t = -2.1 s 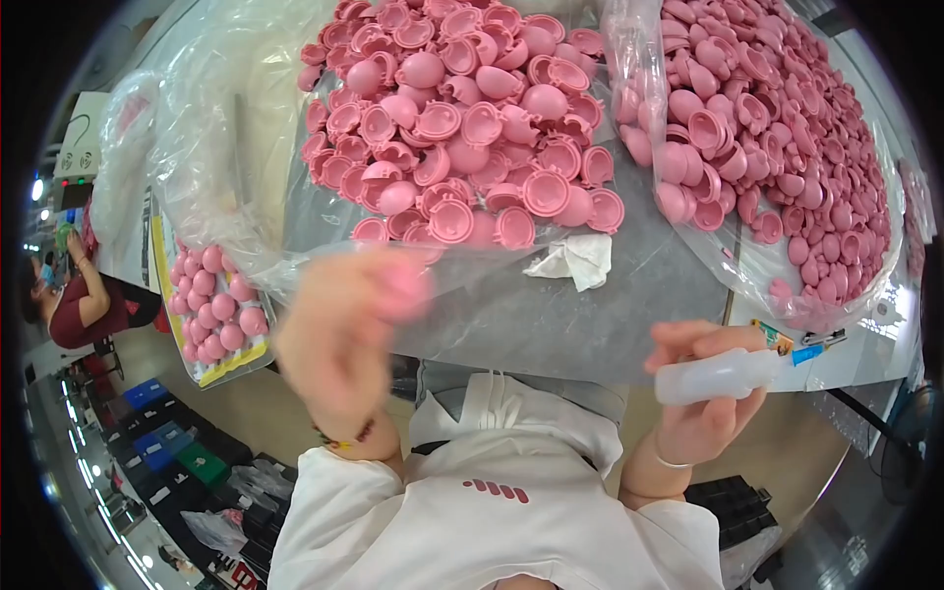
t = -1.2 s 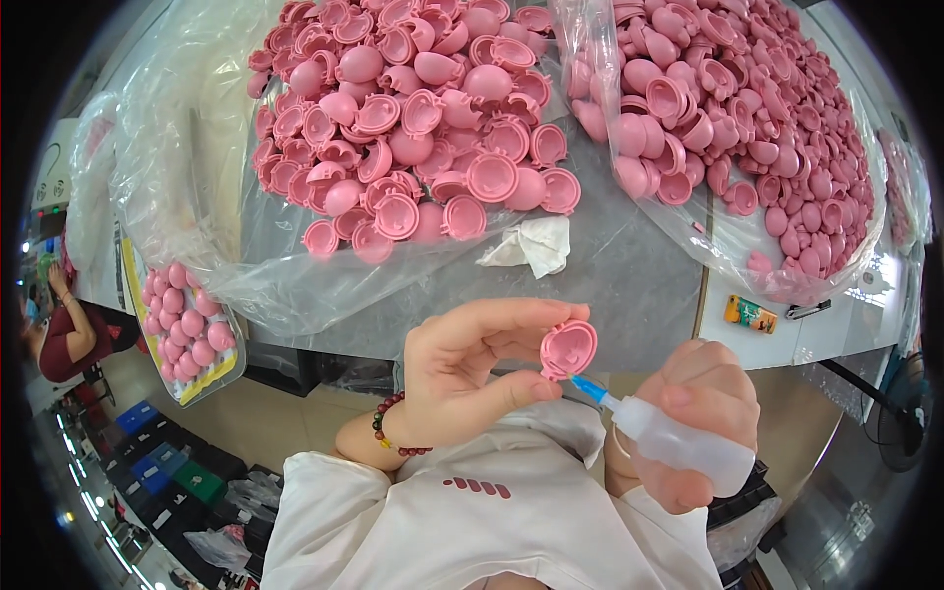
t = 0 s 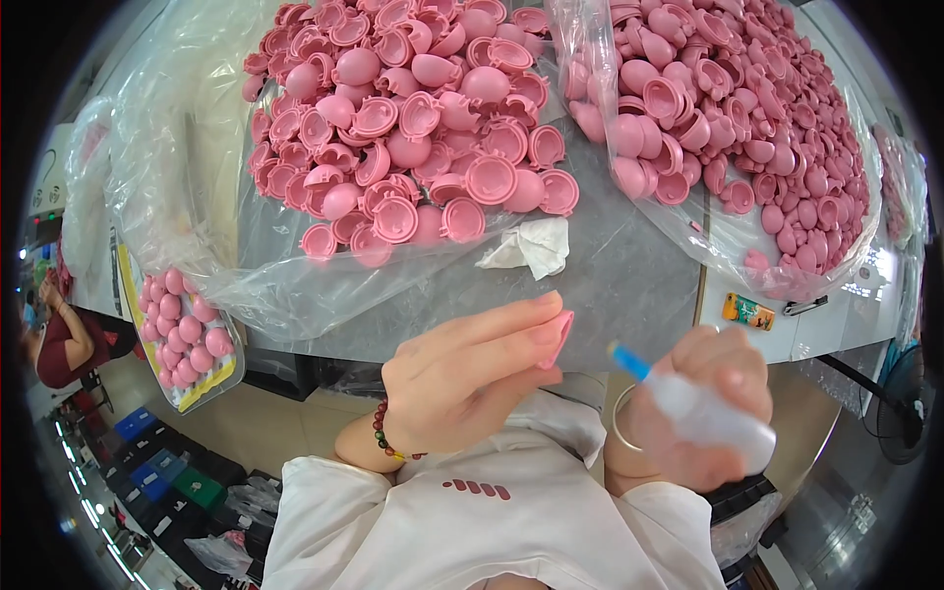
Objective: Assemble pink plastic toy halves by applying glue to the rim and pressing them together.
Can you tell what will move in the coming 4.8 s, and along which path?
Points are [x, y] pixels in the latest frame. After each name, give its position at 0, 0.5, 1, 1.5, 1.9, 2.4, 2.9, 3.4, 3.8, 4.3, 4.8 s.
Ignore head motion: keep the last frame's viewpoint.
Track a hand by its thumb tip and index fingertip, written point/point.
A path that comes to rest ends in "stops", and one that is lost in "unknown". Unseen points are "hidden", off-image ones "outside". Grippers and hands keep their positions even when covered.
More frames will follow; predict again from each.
glue bottle with blue nozzle: [705, 417] [620, 243] [620, 243] [620, 243] [620, 243] [620, 243] [659, 294] [666, 313] [689, 314] [691, 338] [703, 346]
pink plastic toy half: [558, 339] [559, 370] [558, 360] [570, 361] [576, 378] [549, 376] [507, 351] [417, 424] hidden hidden hidden
pink plastic toy half: [737, 196] [737, 196] [675, 313] [644, 368] [590, 377] [561, 376] [502, 351] [409, 426] hidden hidden hidden
pink plastic toy half: [319, 242] [319, 242] [319, 242] [319, 242] [319, 242] [319, 242] [319, 242] [319, 242] [319, 242] [319, 245] [274, 252]
left hand: [553, 379]/[542, 328] [517, 400]/[560, 322] [544, 424]/[548, 318] [559, 414]/[563, 323] [562, 409]/[573, 343] [552, 434]/[557, 332] [429, 351]/[533, 321] [369, 481]/[450, 406] [173, 297]/[157, 278] [350, 267]/[320, 237] [286, 264]/[255, 224]
right hand: [719, 498]/[727, 365] [692, 278]/[718, 232] [687, 320]/[686, 284] [625, 370]/[649, 327] [581, 391]/[606, 355] [660, 343]/[699, 307] [634, 306]/[659, 270] [642, 334]/[664, 290] [674, 332]/[692, 290] [679, 358]/[699, 315] [695, 368]/[708, 308]

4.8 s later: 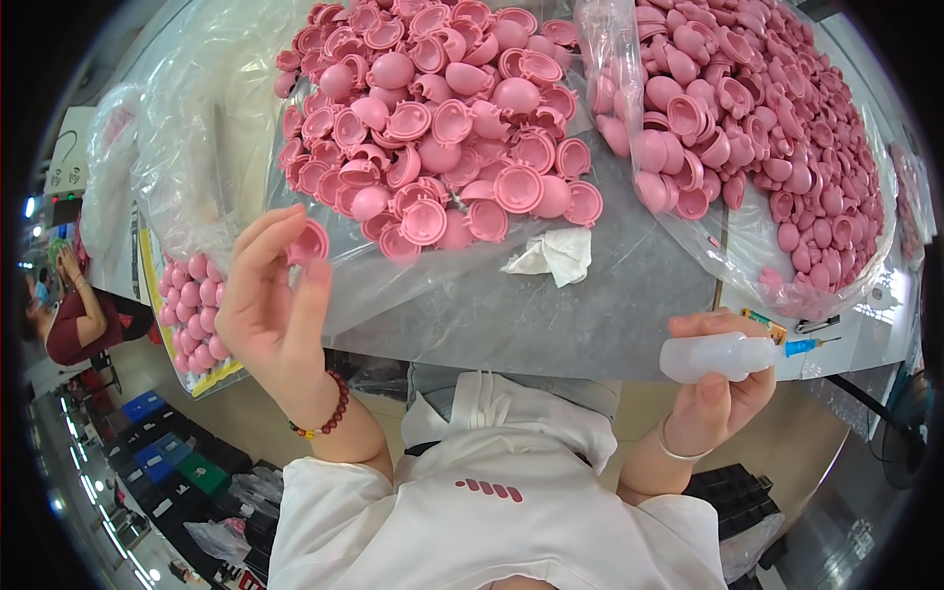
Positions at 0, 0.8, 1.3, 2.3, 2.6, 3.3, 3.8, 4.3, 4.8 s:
glue bottle with blue nozzle: [718, 357] [738, 376] [692, 431] [710, 427] [648, 256] [628, 259] stops
pink plastic toy half: [305, 243] [588, 345] [585, 345] [570, 343] [550, 362] [568, 351] [559, 370] [571, 341] [571, 360]
pink plastic toy half: [690, 204] [690, 204] [690, 204] [690, 204] [690, 204] [714, 225] [651, 332] [661, 326] [667, 353]
left hand: [317, 256]/[288, 215] [577, 400]/[583, 300] [569, 400]/[569, 311] [559, 380]/[558, 325] [523, 403]/[533, 312] [551, 403]/[560, 308] [518, 391]/[571, 308] [523, 363]/[588, 292] [519, 371]/[586, 304]
right hand: [709, 378]/[725, 321] [731, 445]/[753, 339] [681, 529]/[674, 377] [706, 518]/[702, 360] [644, 280]/[680, 243] [718, 239]/[731, 230] [654, 340]/[667, 336] [664, 348]/[678, 306] [654, 374]/[682, 325]

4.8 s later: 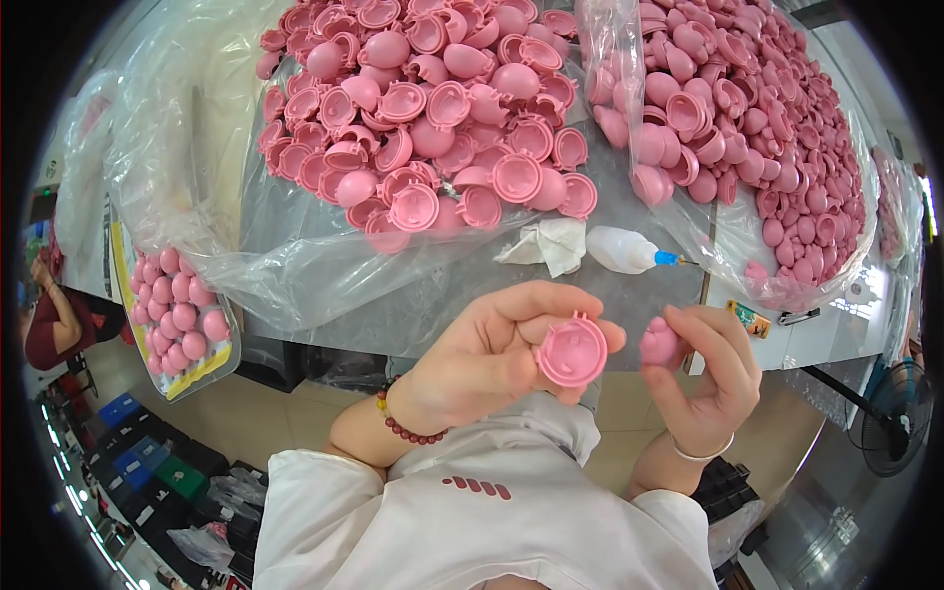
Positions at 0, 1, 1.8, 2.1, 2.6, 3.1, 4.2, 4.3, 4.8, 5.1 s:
glue bottle with blue nozzle: [625, 251] [625, 251] [636, 255] [669, 304] [656, 305] [674, 308] [689, 392] [681, 385] [763, 374] [728, 416]
pink plastic toy half: [571, 353] [588, 373] [558, 375] [533, 351] [533, 360] hidden hidden hidden hidden hidden
pink plastic toy half: [661, 344] [600, 371] [577, 373] [538, 349] [540, 360] hidden hidden hidden hidden hidden
pink plastic toy half: [516, 178] [516, 178] [516, 178] [516, 178] [516, 178] [516, 178] [588, 352] [584, 356] [599, 337] [602, 337]
left hand: [519, 365]/[581, 295] [580, 417]/[597, 334] [561, 447]/[574, 339] [479, 371]/[555, 316] [506, 401]/[556, 340] [158, 289]/[147, 270] [580, 358]/[586, 312] [583, 371]/[590, 319] [565, 382]/[587, 287] [571, 387]/[580, 296]
right hand: [646, 364]/[675, 316] [596, 386]/[620, 351] [607, 285]/[648, 238] [654, 318]/[665, 279] [638, 319]/[651, 282] [654, 322]/[669, 289] [661, 411]/[657, 346] [654, 408]/[650, 342] [750, 426]/[762, 321] [708, 515]/[699, 369]

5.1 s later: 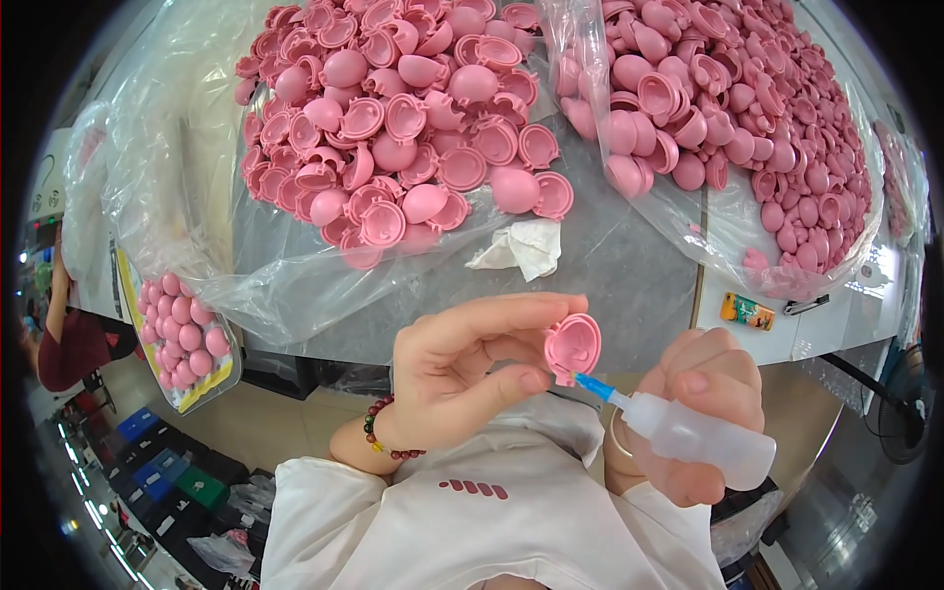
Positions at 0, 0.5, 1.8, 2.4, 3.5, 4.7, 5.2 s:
glue bottle with blue nozzle: [696, 440] [685, 436] [707, 428] [606, 253] [606, 253] [647, 302] [635, 301]
pink plastic toy half: [572, 345] [563, 346] [553, 338] [530, 355] [576, 374] [491, 351] [496, 367]
pink plastic toy half: hidden hidden hidden hidden [593, 370] [487, 351] [493, 367]
left hand: [545, 397]/[552, 302] [551, 409]/[549, 306] [548, 377]/[547, 318] [490, 390]/[529, 281] [562, 407]/[570, 340] [405, 353]/[519, 322] [438, 396]/[536, 349]
right hand: [688, 536]/[679, 378] [692, 523]/[674, 380] [717, 500]/[730, 358] [725, 242]/[737, 213] [590, 387]/[616, 353] [647, 314]/[658, 273] [629, 310]/[645, 284]

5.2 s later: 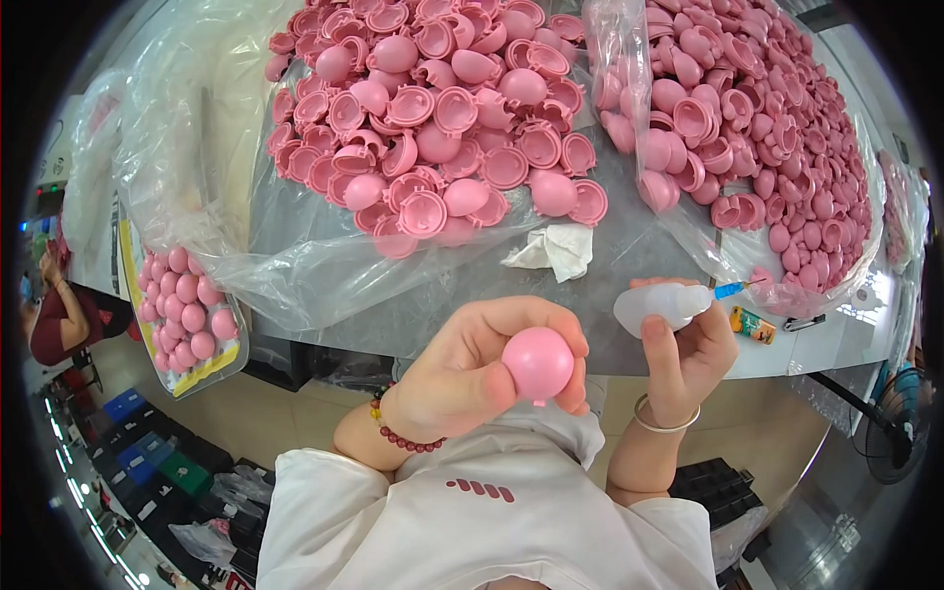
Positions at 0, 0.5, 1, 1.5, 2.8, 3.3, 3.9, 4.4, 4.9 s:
glue bottle with blue nozzle: [662, 307] [669, 304] [669, 285] [665, 287] [720, 397] [696, 472] [688, 458] [688, 459] [648, 263]
pink plastic toy half: [537, 363] [213, 288] hidden hidden hidden hidden hidden hidden hidden
pink plastic toy half: [537, 363] [213, 288] hidden hidden hidden hidden hidden hidden hidden
pink plastic toy half: [422, 214] [422, 214] [422, 214] [411, 202] [594, 374] [599, 383] [594, 389] [583, 383] [566, 410]
left hand: [491, 388]/[571, 348] [226, 307]/[198, 276] [205, 291]/[187, 262] [426, 227]/[415, 206] [574, 405]/[579, 314] [578, 416]/[582, 330] [573, 428]/[582, 346] [558, 406]/[573, 359] [521, 423]/[537, 347]
right hand: [647, 317]/[662, 293] [664, 306]/[676, 278] [664, 284]/[679, 254] [649, 291]/[665, 277] [718, 421]/[698, 340] [690, 531]/[677, 416] [680, 519]/[672, 405] [673, 516]/[667, 404] [644, 293]/[684, 255]

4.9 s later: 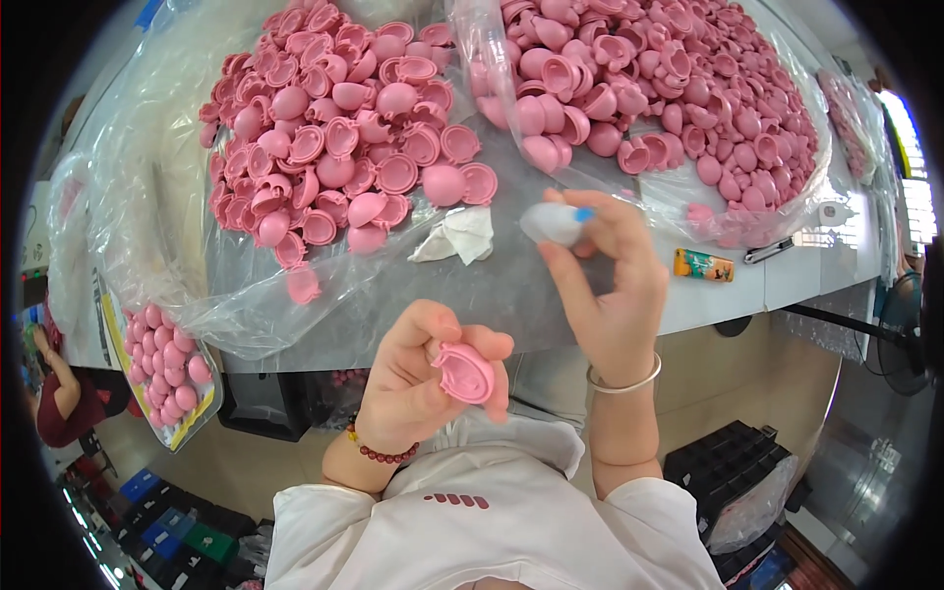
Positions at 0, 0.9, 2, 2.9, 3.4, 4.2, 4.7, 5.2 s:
glue bottle with blue nozzle: [553, 223] [552, 222] [552, 222] [594, 265] [575, 274] [576, 282] [579, 281] [587, 369]
pink plastic toy half: [465, 372] [483, 354] [513, 369] [467, 376] [458, 387] hidden hidden hidden
pink plastic toy half: hidden [572, 291] [525, 360] [468, 376] [459, 387] hidden hidden hidden
pink plastic toy half: [302, 283] [302, 283] [302, 283] [302, 283] [302, 283] [302, 283] [303, 282] [456, 371]
left hand: [443, 400]/[441, 322] [456, 380]/[476, 296] [528, 420]/[519, 324] [416, 406]/[503, 334] [419, 421]/[498, 363] [158, 323]/[140, 303] [313, 290]/[293, 275] [464, 399]/[454, 321]
right hand: [561, 254]/[589, 204] [582, 305]/[570, 270] [554, 389]/[570, 362] [586, 278]/[592, 240] [567, 288]/[576, 250] [564, 294]/[577, 262] [563, 293]/[577, 265] [591, 394]/[569, 326]

